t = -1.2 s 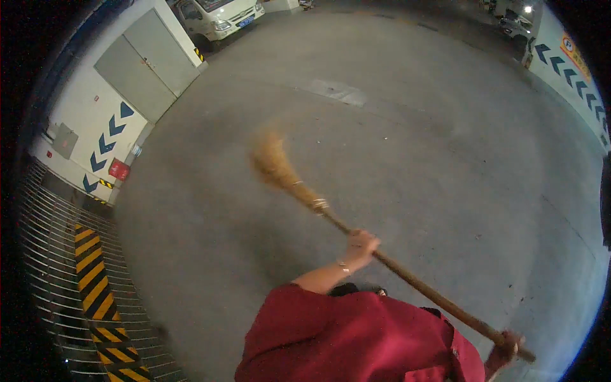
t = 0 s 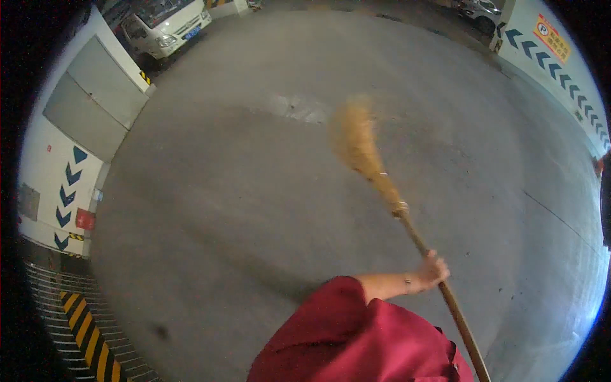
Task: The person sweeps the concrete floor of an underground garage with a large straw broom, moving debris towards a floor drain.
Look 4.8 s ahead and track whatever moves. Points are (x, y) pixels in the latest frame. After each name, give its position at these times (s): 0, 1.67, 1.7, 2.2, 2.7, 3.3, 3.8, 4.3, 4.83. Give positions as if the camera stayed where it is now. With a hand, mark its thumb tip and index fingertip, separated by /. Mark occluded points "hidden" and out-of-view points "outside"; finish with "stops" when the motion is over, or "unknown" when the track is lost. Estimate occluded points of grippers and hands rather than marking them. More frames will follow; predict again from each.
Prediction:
straw broom with bamboo handle: (428, 260) (316, 128) (308, 124) (379, 132) (394, 91) (284, 68) (363, 64) (357, 40) (288, 32)
left hand: (441, 275)/(437, 276) (322, 142)/(322, 140) (307, 140)/(307, 138) (389, 152)/(392, 148) (400, 89)/(399, 89) (276, 92)/(277, 90) (372, 75)/(373, 74) (362, 42)/(362, 41) (281, 53)/(282, 51)
right hand: outside (472, 178)/(475, 178) (454, 158)/(459, 158) (511, 208)/(508, 207) (543, 216)/(538, 214) (359, 50)/(364, 52) (426, 39)/(424, 40) (446, 38)/(446, 39) (342, 15)/(346, 16)

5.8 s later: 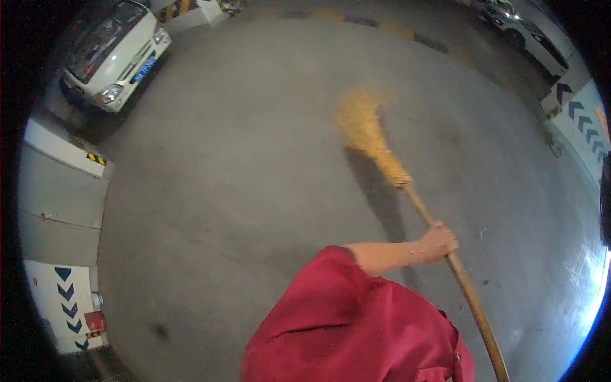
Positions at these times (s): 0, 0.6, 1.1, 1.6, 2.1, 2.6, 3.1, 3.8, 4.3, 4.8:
straw broom with bamboo handle: (436, 232) (278, 202) (410, 158) (430, 109) (332, 65) (424, 92) (431, 54) (411, 38) (475, 58) (447, 43)
left hand: (442, 252)/(446, 251) (265, 211)/(268, 207) (414, 182)/(421, 181) (435, 122)/(439, 120) (315, 90)/(317, 87) (425, 101)/(429, 102) (430, 61)/(435, 59) (398, 55)/(401, 55) (477, 68)/(477, 69) (440, 58)/(441, 58)
right hand: outside (428, 210)/(435, 203) (523, 309)/(527, 310) unknown

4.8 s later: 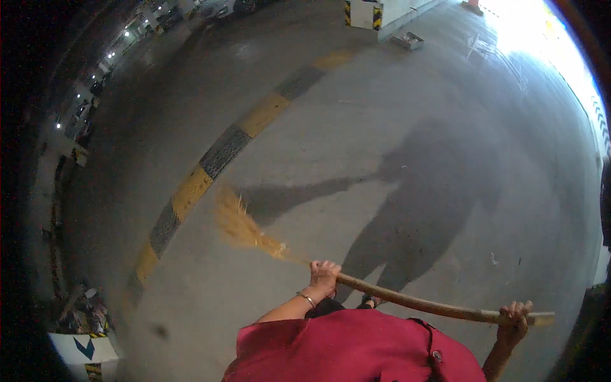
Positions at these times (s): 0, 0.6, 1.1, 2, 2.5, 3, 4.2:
straw broom with bamboo handle: (339, 278) (451, 203) (376, 255) (403, 191) (379, 368) (370, 379) outside
left hand: (340, 274)/(341, 273) (446, 202)/(448, 201) (367, 258)/(369, 257) (382, 204)/(384, 202) (367, 370)/(368, 377) (349, 373)/(345, 375) outside
right hand: (525, 316)/(528, 310) (548, 351)/(562, 336) (540, 342)/(551, 327) outside unknown

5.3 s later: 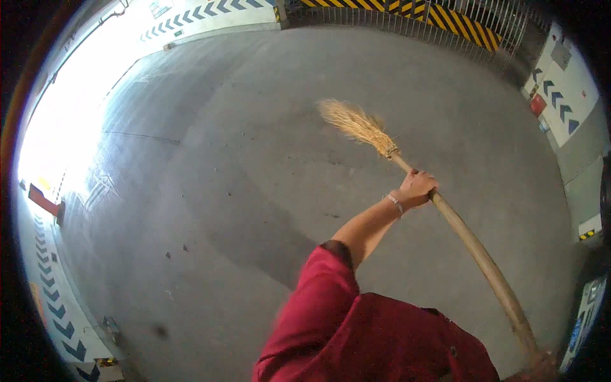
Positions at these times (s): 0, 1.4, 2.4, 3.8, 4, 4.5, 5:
straw broom with bamboo handle: (428, 189) (382, 115) (365, 87) (266, 67) (275, 56) (293, 31) (265, 45)
left hand: (429, 192)/(430, 189) (395, 135)/(396, 133) (368, 91)/(368, 90) (269, 95)/(268, 94) (282, 74)/(281, 72) (304, 47)/(305, 46) (267, 65)/(267, 64)

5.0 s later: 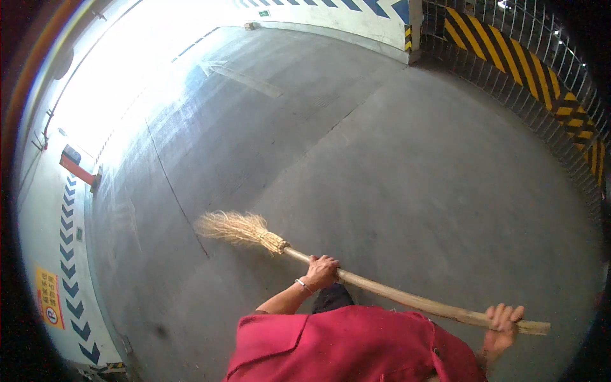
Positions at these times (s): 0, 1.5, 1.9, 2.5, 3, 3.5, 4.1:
straw broom with bamboo handle: (339, 274) (351, 121) (333, 93) (291, 102) (309, 63) (311, 71) (272, 62)
left hand: (337, 272)/(337, 267) (364, 136)/(364, 133) (354, 110)/(355, 108) (305, 119)/(305, 116) (324, 84)/(324, 82) (322, 78)/(322, 76) (285, 79)/(285, 77)
right hand: (513, 320)/(515, 318) (497, 180)/(498, 173) (405, 76)/(409, 78) (413, 49)/(423, 59) (358, 21)/(371, 25) (402, 43)/(403, 48) (311, 11)/(316, 12)

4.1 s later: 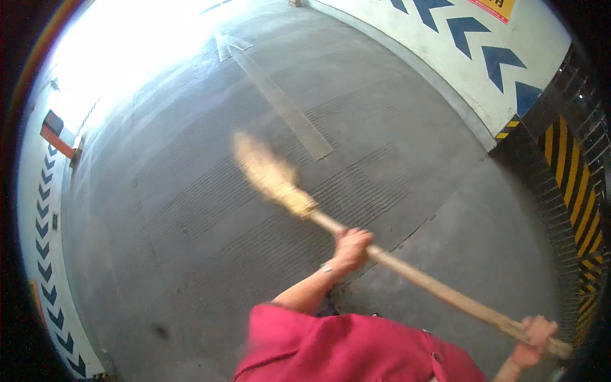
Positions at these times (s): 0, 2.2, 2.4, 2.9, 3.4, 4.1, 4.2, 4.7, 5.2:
straw broom with bamboo handle: (365, 248) (490, 175) (456, 106) (368, 103) (450, 124) (393, 50) (373, 48) (381, 50) (424, 46)
left hand: (366, 251)/(367, 248) (486, 178)/(489, 177) (455, 133)/(458, 132) (340, 133)/(341, 130) (451, 145)/(452, 142) (389, 74)/(393, 72) (363, 74)/(367, 70) (380, 67)/(380, 65) (425, 59)/(426, 59)

